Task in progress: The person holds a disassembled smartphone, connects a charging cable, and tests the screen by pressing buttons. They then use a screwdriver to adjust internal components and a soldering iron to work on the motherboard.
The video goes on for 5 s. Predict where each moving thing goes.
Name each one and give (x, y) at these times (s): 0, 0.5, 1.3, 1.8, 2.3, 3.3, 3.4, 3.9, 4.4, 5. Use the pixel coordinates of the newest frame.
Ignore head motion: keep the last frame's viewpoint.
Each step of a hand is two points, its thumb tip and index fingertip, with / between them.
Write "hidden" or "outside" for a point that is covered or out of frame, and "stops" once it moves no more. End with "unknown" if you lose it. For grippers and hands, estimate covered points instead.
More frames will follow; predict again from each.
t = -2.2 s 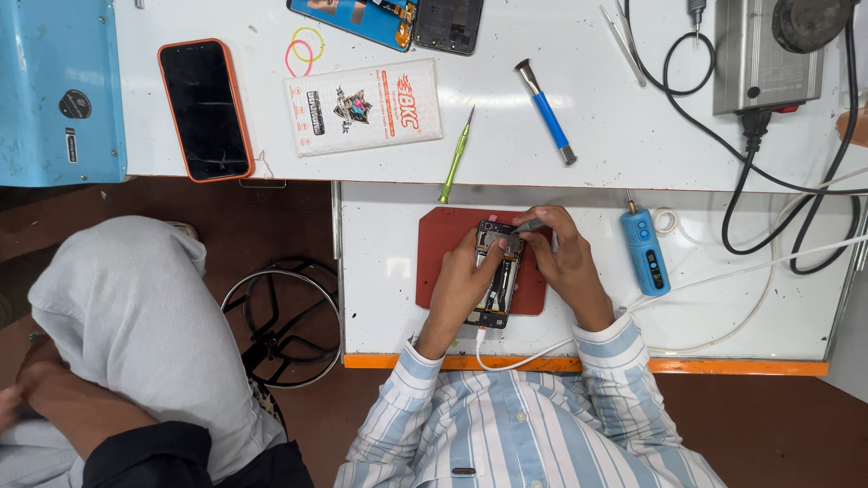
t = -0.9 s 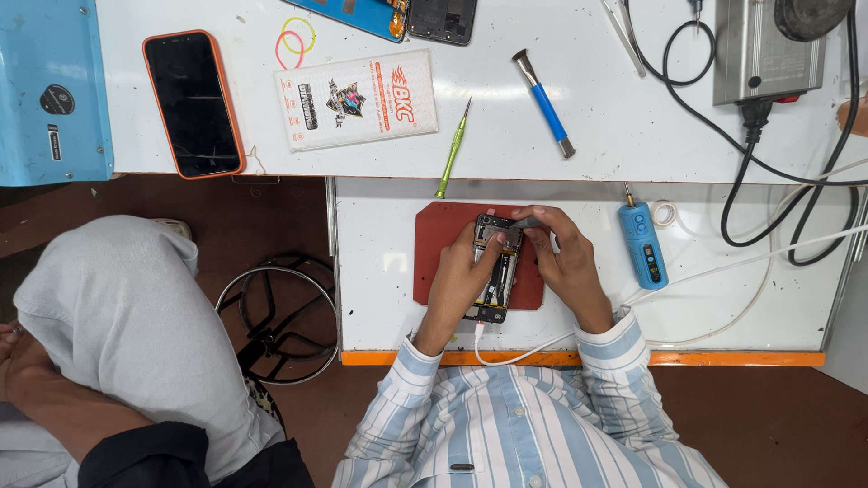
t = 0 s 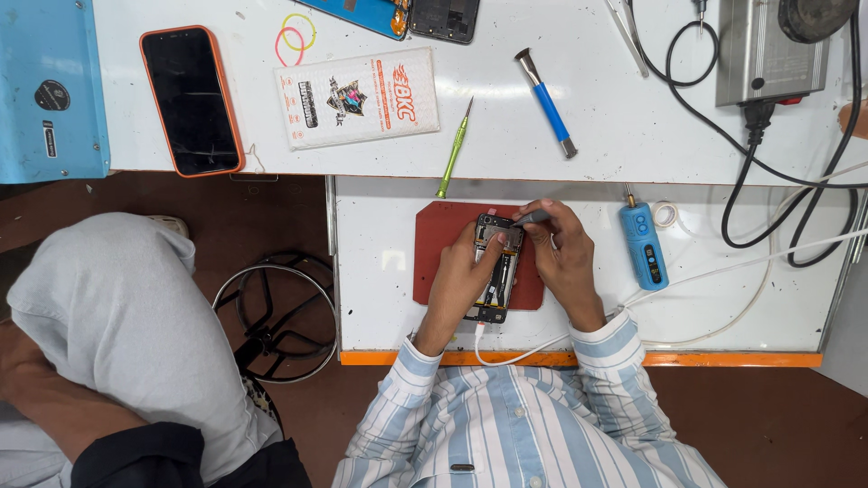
gray precision screwdriver: (533, 217) (530, 222) (529, 222) (529, 218) (505, 79) (504, 87) (506, 88) (492, 85) (549, 25) outside
dark gray phone back cover: (445, 16) (445, 16) (445, 16) (445, 16) (445, 16) outside outside outside (398, 53) (398, 53)
right hand: (527, 226)/(544, 198) (529, 231)/(537, 202) (528, 230)/(540, 205) (523, 228)/(541, 198) (502, 85)/(502, 47) (484, 71)/(485, 60) (482, 77)/(483, 69) (479, 81)/(473, 63) (541, 40)/outside outside

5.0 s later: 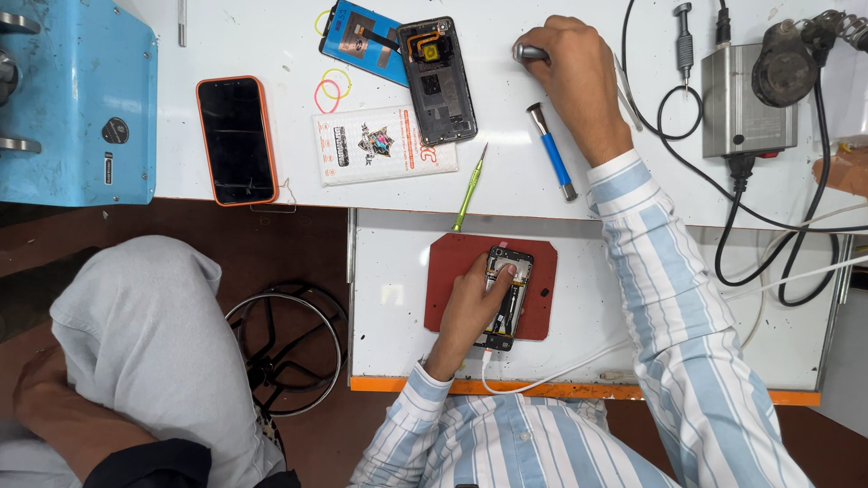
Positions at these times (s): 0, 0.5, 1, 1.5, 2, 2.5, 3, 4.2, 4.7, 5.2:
gray precision screwdriver: (530, 54) (539, 59) (550, 264) (553, 272) (538, 283) (539, 274) (539, 274) (536, 262) (556, 243) (557, 266)
left hand: (510, 266)/(504, 269) (515, 276)/(502, 270) (521, 281)/(511, 259) (494, 273)/(507, 254) (495, 271)/(506, 251) (495, 272)/(504, 253) (494, 272)/(503, 252) (495, 274)/(502, 253) (494, 273)/(500, 253) (502, 278)/(501, 252)
right hand: (527, 58)/(524, 44) (544, 64)/(539, 59) (527, 264)/(525, 254) (528, 271)/(527, 263) (523, 280)/(516, 266) (518, 277)/(516, 263) (521, 278)/(515, 265) (512, 274)/(518, 266) (551, 256)/(537, 246) (546, 271)/(583, 254)

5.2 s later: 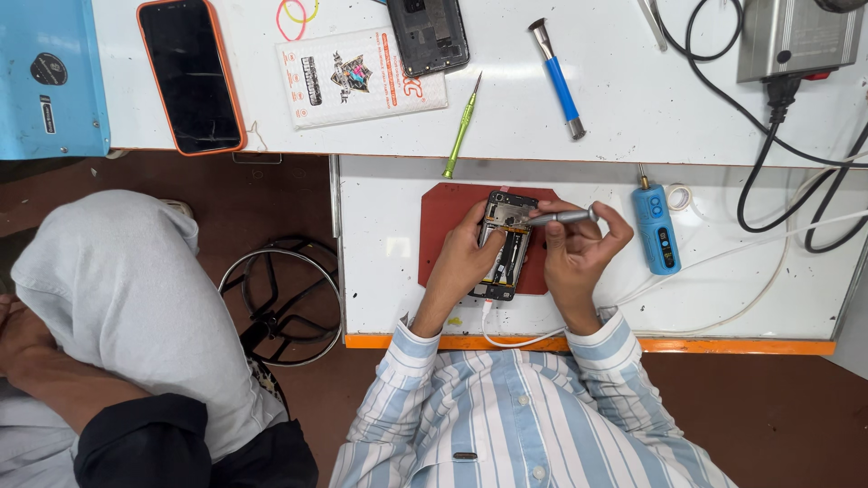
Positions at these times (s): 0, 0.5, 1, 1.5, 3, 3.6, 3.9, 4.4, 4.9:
gray precision screwdriver: (562, 217) (549, 224) (544, 226) (527, 238) (519, 242) (524, 239) (526, 241) (535, 231) (523, 236)
right hand: (548, 222)/(591, 203) (536, 231)/(577, 216) (531, 232)/(572, 217) (522, 239)/(543, 233) (513, 240)/(533, 241) (518, 238)/(537, 234) (516, 238)/(542, 233) (521, 235)/(555, 220) (526, 247)/(539, 236)

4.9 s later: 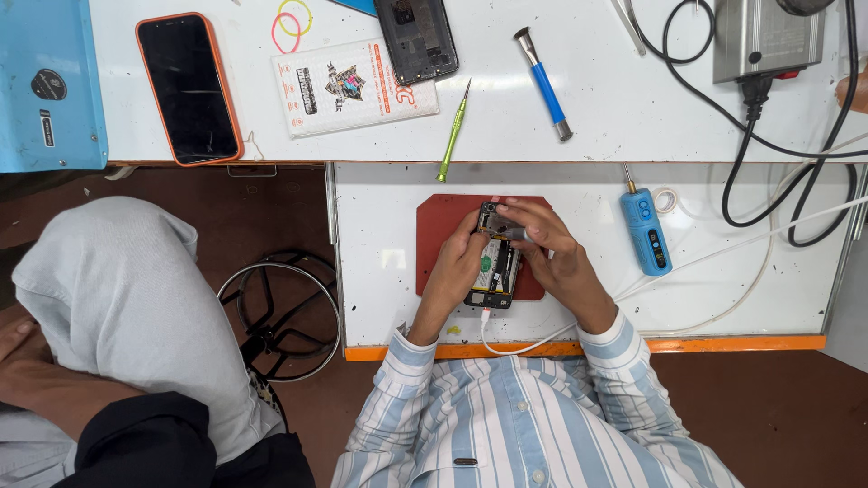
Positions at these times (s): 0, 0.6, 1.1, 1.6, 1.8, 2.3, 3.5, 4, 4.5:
disassembled smartphone: (496, 256) (494, 256) (493, 255) (494, 254) (497, 253) (500, 231) (465, 229) stops
gray precision screwdriver: (517, 235) (515, 241) (518, 239) (520, 235) (578, 216) (560, 264) outside hidden hidden
left hand: (482, 234)/(493, 211) (481, 231)/(494, 211) (479, 234)/(493, 208) (479, 235)/(491, 212) (488, 230)/(497, 210) (494, 235)/(475, 191) (504, 255)/(463, 211) stops
right hand: (520, 246)/(531, 232) (512, 243)/(528, 237) (508, 240)/(524, 223) (516, 237)/(542, 224) (563, 226)/(600, 199) (551, 268)/(544, 247) outside outside outside

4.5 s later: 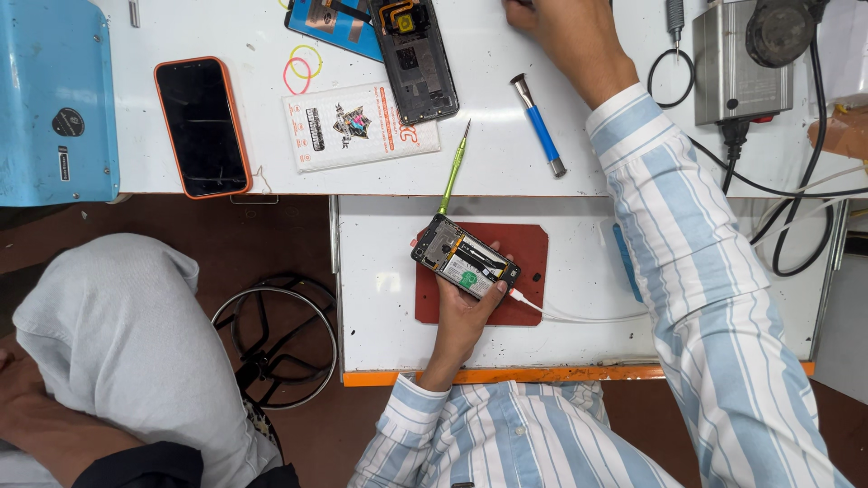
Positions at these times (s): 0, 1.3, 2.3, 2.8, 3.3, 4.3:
disassembled smartphone: (465, 259) (465, 259) (468, 270) (471, 276) (471, 274) (472, 268)
gray precision screwdriver: hidden (592, 171) (535, 286) (542, 287) (542, 287) (551, 268)
left hand: (502, 284)/(460, 240) (501, 289)/(458, 239) (501, 297)/(477, 256) (504, 300)/(489, 266) (505, 300)/(489, 266) (510, 303)/(469, 251)
right hand: (516, 5)/(523, 11) (559, 174)/(560, 172) (520, 280)/(521, 271) stops

